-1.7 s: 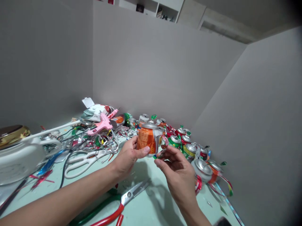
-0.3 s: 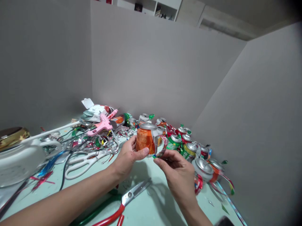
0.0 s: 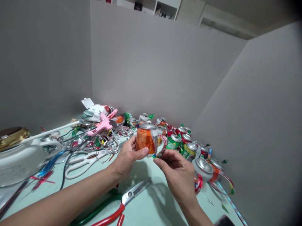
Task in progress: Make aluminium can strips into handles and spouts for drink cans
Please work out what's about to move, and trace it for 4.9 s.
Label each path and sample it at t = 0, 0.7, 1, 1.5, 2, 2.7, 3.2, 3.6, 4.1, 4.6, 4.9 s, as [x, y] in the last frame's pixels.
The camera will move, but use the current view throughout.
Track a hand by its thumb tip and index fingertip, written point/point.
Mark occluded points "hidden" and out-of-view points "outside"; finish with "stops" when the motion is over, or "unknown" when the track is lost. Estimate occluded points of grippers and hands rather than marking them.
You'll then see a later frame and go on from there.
orange and white drink can with handle: [148, 138] [148, 138] [148, 138] [147, 138] [148, 139] [148, 139] [144, 136] [159, 145] [168, 151] [176, 156] [183, 170]
left hand: [151, 149]/[148, 137] [151, 149]/[148, 136] [151, 149]/[148, 136] [150, 149]/[147, 136] [150, 149]/[147, 137] [150, 148]/[148, 138] [143, 140]/[146, 136] [141, 146]/[149, 146] [143, 145]/[144, 145] [146, 145]/[144, 148] [137, 137]/[136, 138]
right hand: [155, 158]/[160, 156] [156, 158]/[160, 157] [156, 159]/[159, 157] [156, 158]/[159, 157] [155, 157]/[158, 157] [155, 159]/[159, 156] [168, 150]/[167, 147] [163, 148]/[155, 145] [155, 159]/[162, 140] [159, 161]/[161, 141] [171, 172]/[159, 147]

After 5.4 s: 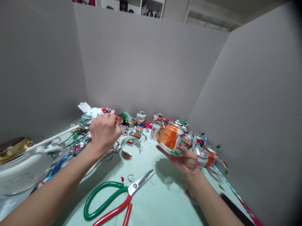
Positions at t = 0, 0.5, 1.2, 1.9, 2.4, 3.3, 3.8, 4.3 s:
orange and white drink can with handle: [172, 139] [158, 143] [160, 141] stops
wide aluminium can strip: [131, 143] [131, 143] [131, 140] [141, 155] [142, 158] [147, 159] [153, 188] [160, 210]
left hand: [118, 122]/[117, 121] [125, 133]/[124, 135] [127, 139]/[121, 143] [139, 153]/[130, 154] [141, 158]/[134, 157] [143, 172]/[134, 167] [157, 180]/[153, 181] outside/[164, 185]
right hand: [178, 146]/[169, 135] [157, 148]/[162, 137] [161, 152]/[162, 145] [155, 146]/[153, 147] [158, 143]/[157, 146] [164, 138]/[154, 142] [159, 164]/[155, 172] [167, 176]/[168, 182]

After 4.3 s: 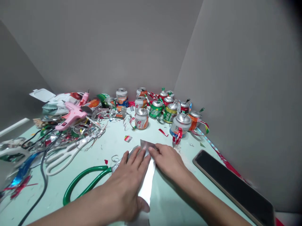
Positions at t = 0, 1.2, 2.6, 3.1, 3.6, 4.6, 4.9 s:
wide aluminium can strip: [148, 178] [143, 180] [147, 182] [142, 179] [135, 182] [146, 164] [144, 169]
scissors with red and green handles: [109, 171] [109, 171] [109, 171] [95, 184] [85, 184] [94, 160] [89, 155]
crumpled white tissue: [177, 156] [177, 156] [136, 152] stops
left hand: [146, 212]/[148, 157] [136, 218]/[146, 167] [152, 201]/[143, 166] [124, 148]/[123, 148] [135, 156]/[138, 144] [121, 157]/[121, 145] [128, 155]/[131, 152]
right hand: [149, 150]/[152, 155] [183, 133]/[181, 131] [145, 152]/[139, 157] [144, 173]/[137, 160] unknown

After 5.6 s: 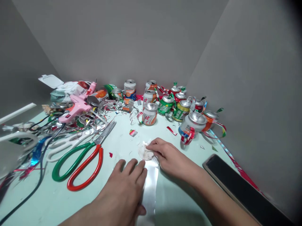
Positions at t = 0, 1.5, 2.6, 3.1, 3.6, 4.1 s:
wide aluminium can strip: [151, 188] [151, 200] [149, 194] [150, 195] [149, 196] [149, 193]
crumpled white tissue: [146, 151] [149, 167] [148, 153] [160, 138] [165, 139] [165, 139]
left hand: [144, 208]/[148, 174] [147, 207]/[147, 200] outside/[144, 201] outside/[145, 201] [136, 223]/[147, 205] [133, 194]/[140, 186]
right hand: [154, 152]/[143, 151] [159, 170]/[148, 171] [154, 157]/[147, 158] [172, 146]/[161, 133] [168, 156]/[158, 144] [157, 176]/[147, 144]

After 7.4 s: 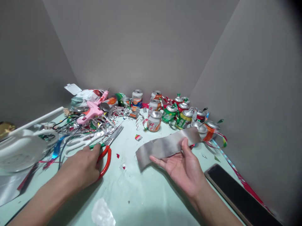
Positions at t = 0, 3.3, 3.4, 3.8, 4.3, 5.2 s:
wide aluminium can strip: [167, 146] [171, 146] [168, 146] [153, 160] [150, 186] [141, 189]
scissors with red and green handles: [104, 147] hidden [107, 151] [106, 150] [116, 161] hidden
right hand: [181, 137]/[168, 138] [183, 135]/[174, 136] [181, 135]/[171, 136] [167, 143]/[153, 145] [154, 155]/[142, 167] [147, 197]/[138, 160]

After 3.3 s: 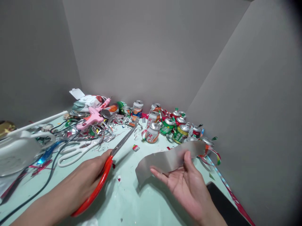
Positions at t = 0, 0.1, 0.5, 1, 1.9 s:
wide aluminium can strip: [169, 159] [167, 160] [151, 173] [146, 201] [137, 204]
scissors with red and green handles: hidden [106, 160] [105, 159] [118, 171] hidden
right hand: [181, 150]/[173, 149] [180, 149]/[170, 149] [165, 156]/[152, 157] [152, 168]/[139, 180] [143, 214]/[135, 171]

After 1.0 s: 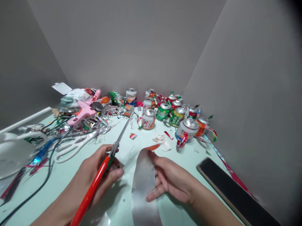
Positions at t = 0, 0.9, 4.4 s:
wide aluminium can strip: [144, 183] [135, 186] [155, 163]
right hand: [148, 153]/[137, 165] [141, 194]/[132, 158] [157, 167]/[151, 139]

